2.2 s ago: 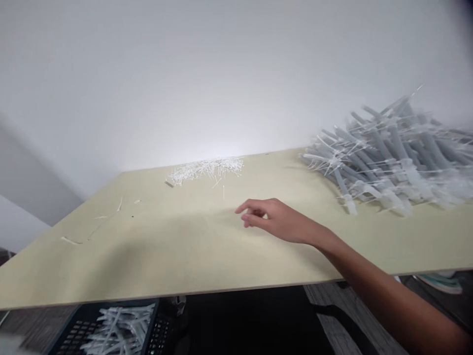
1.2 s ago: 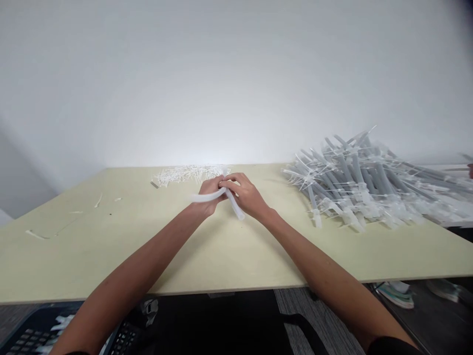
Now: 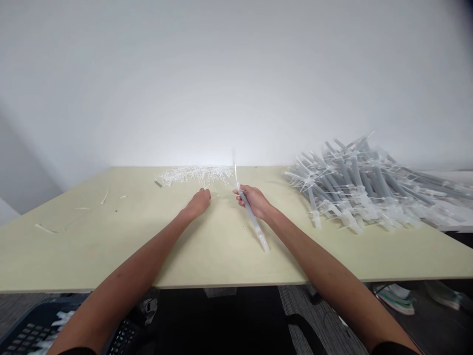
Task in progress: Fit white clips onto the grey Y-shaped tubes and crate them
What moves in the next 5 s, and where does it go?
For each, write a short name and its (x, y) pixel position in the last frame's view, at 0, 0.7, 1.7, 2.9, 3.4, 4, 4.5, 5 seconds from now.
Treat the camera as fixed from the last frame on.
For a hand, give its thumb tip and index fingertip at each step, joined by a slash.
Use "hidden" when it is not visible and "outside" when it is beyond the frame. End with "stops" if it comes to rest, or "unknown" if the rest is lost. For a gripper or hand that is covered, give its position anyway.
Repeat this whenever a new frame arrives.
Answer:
grey Y-shaped tube: (244, 199) (244, 200) (237, 207) (245, 203) (246, 204) (244, 206) (246, 204) (248, 203)
white zip-tie clip: hidden (213, 186) (222, 192) (233, 190) stops

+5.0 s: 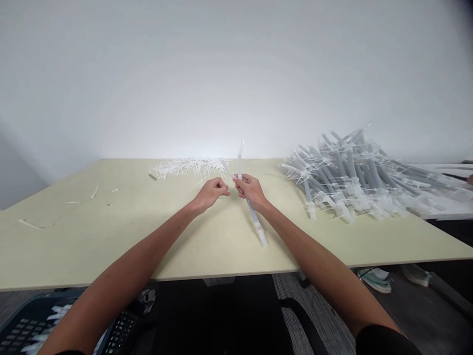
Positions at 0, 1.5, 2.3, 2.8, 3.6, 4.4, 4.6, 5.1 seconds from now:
white zip-tie clip: hidden hidden hidden (203, 178) (195, 164) (225, 182) (228, 184) (232, 182)
left hand: (230, 186)/(225, 190) (230, 184)/(227, 199) (203, 185)/(205, 182) (204, 187)/(207, 183) (195, 163)/(195, 162) (225, 182)/(228, 180) (226, 182)/(229, 184) (228, 185)/(230, 183)
right hand: (234, 179)/(233, 177) (231, 180)/(230, 181) (234, 180)/(227, 180) (234, 182)/(225, 181) (235, 178)/(235, 172) (236, 177)/(230, 177) (238, 172)/(230, 178) (236, 175)/(235, 181)

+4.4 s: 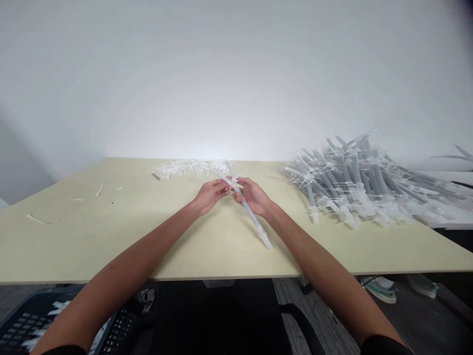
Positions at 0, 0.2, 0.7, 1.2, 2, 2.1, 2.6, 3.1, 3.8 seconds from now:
left hand: (228, 183)/(231, 182) (229, 184)/(232, 186) (231, 186)/(233, 185) (232, 186)/(234, 185) (233, 184)/(230, 188) (233, 184)/(230, 188) (233, 188)/(227, 191) (231, 181)/(231, 186) (231, 179)/(232, 184)

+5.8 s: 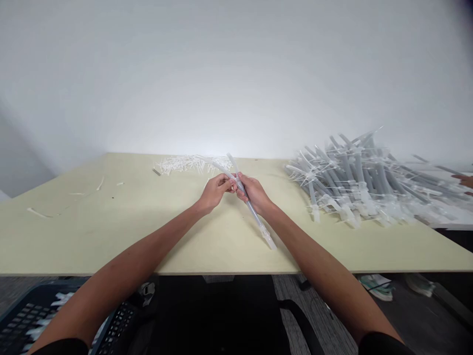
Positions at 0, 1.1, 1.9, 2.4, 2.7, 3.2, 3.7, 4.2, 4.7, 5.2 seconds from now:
white zip-tie clip: hidden hidden (212, 174) (219, 172) (226, 175) (223, 175) (227, 177) (234, 179) stops
left hand: (236, 180)/(236, 185) (213, 183)/(215, 179) (211, 180)/(213, 179) (216, 170)/(216, 171) (220, 174)/(222, 175) (220, 176)/(220, 176) (222, 177)/(223, 177) (229, 179)/(233, 179) stops
right hand: (241, 173)/(231, 178) (239, 178)/(234, 173) (237, 178)/(237, 176) (243, 175)/(240, 177) (244, 177)/(240, 174) (244, 178)/(240, 173) (243, 178)/(238, 174) (243, 177)/(238, 173) (251, 169)/(239, 173) (240, 174)/(236, 178)

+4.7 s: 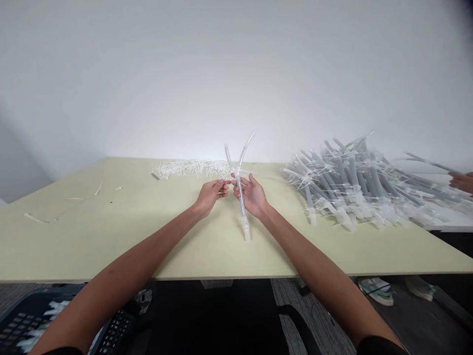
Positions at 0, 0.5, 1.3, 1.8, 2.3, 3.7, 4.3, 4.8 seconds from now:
left hand: (225, 180)/(231, 183) (227, 181)/(233, 184) (231, 185)/(229, 191) (232, 185)/(228, 190) (230, 185)/(229, 191) (230, 188)/(224, 191) stops
right hand: (248, 173)/(236, 177) (237, 178)/(233, 182) (234, 183)/(238, 185) (236, 179)/(236, 184) (235, 180)/(237, 185) (234, 183)/(233, 186) (237, 182)/(234, 185) (238, 179)/(234, 182)

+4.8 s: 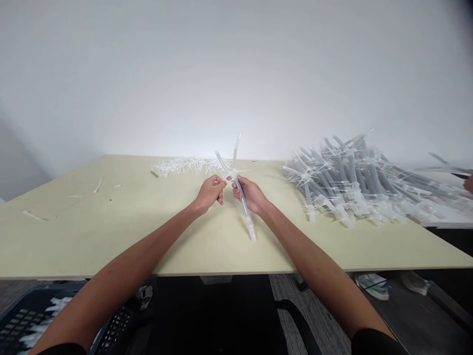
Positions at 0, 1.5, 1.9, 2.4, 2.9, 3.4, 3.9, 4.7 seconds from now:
left hand: (227, 183)/(224, 186) (234, 181)/(239, 189) (235, 183)/(240, 190) (229, 180)/(230, 190) (230, 182)/(231, 194) (232, 181)/(237, 191) (233, 182)/(238, 191) (230, 181)/(228, 190)

